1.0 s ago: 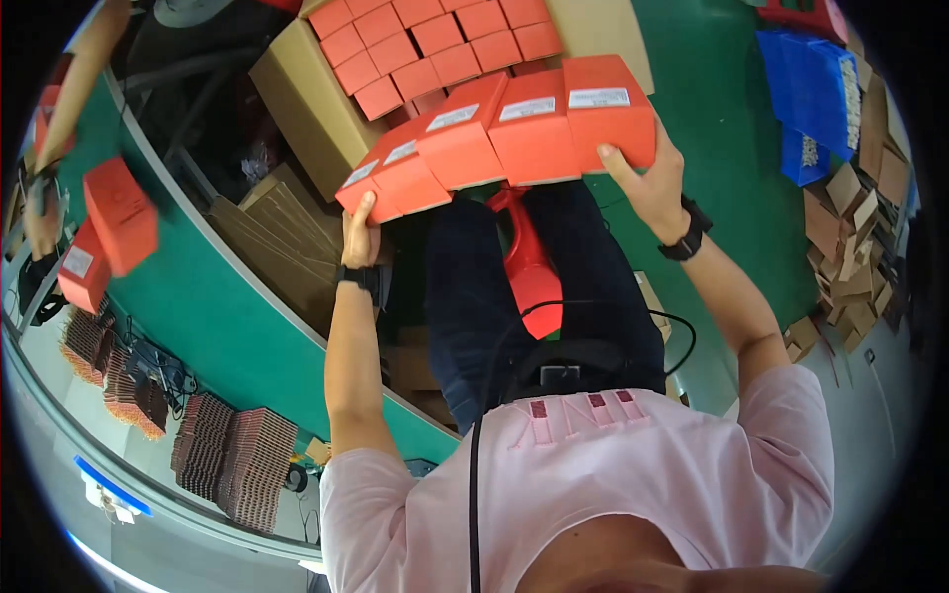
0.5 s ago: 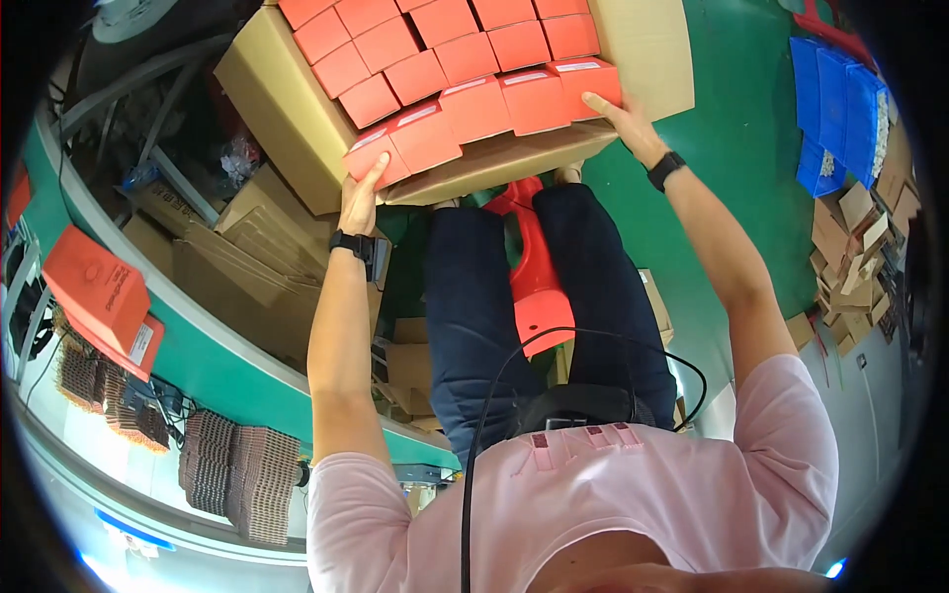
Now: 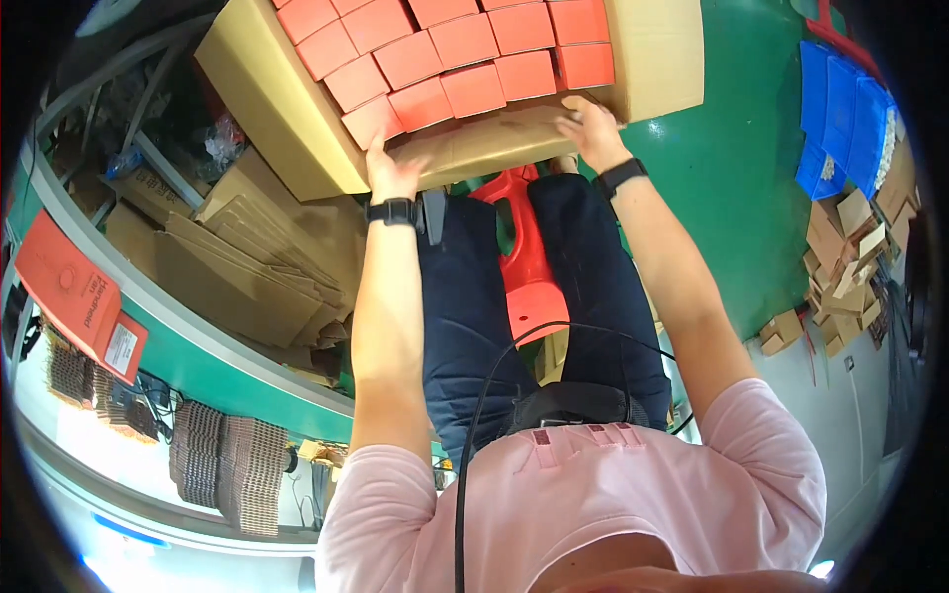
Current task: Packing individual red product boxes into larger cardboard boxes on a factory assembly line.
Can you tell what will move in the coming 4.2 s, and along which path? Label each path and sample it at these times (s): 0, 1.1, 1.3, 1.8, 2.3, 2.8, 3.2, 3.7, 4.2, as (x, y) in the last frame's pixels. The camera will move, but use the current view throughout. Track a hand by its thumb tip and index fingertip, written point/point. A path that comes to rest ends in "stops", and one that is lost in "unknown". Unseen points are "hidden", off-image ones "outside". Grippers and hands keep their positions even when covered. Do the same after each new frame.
red product box: hidden (97, 310) (139, 378) (223, 461) (222, 451) (203, 444) (247, 480) (389, 208) (364, 185)
red product box: hidden (51, 298) (50, 288) (138, 420) (185, 443) (173, 460) (362, 555) (658, 364) (455, 152)
left hand: (380, 117)/(380, 115) (144, 317)/(133, 337) (164, 404)/(158, 385) (225, 467)/(220, 465) (237, 461)/(218, 453) (210, 453)/(175, 443) (278, 501)/(211, 482) (398, 230)/(356, 184) (371, 207)/(321, 149)
right hand: (567, 91)/(575, 86) (94, 297)/(89, 329) (93, 290)/(93, 309) (132, 435)/(89, 399) (194, 444)/(153, 436) (175, 469)/(125, 447) outside (690, 401)/(734, 357) (490, 149)/(444, 82)

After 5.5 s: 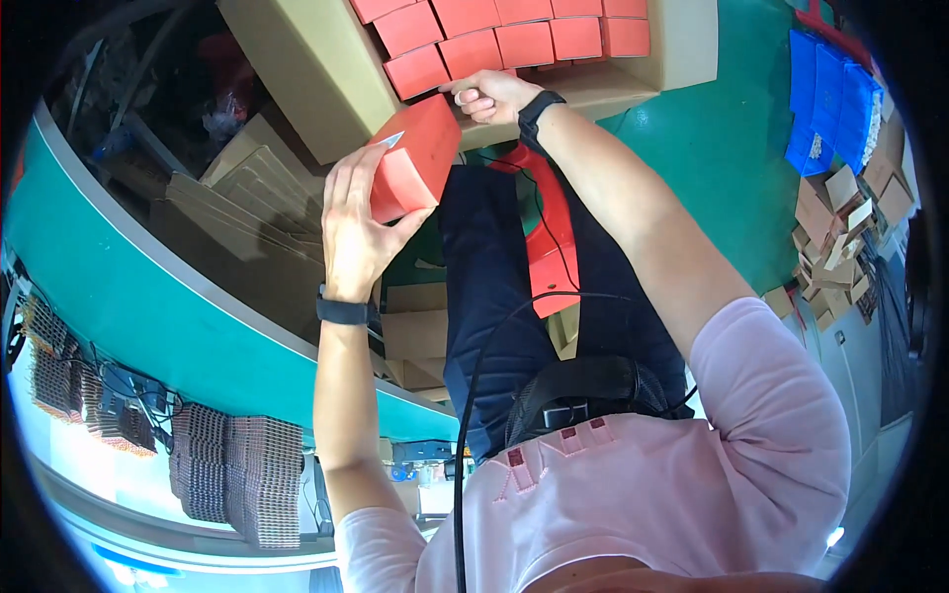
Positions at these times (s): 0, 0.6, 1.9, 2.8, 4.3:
red product box: (414, 157) (436, 136) (434, 128) (431, 121) hidden
left hand: (422, 208)/(390, 145) (439, 178)/(416, 114) (430, 181)/(414, 115) (439, 165)/(413, 98) (539, 547)/(509, 538)
right hand: (455, 89)/(444, 91) (464, 67)/(446, 70) (496, 87)/(494, 78) (509, 105)/(522, 84) unknown

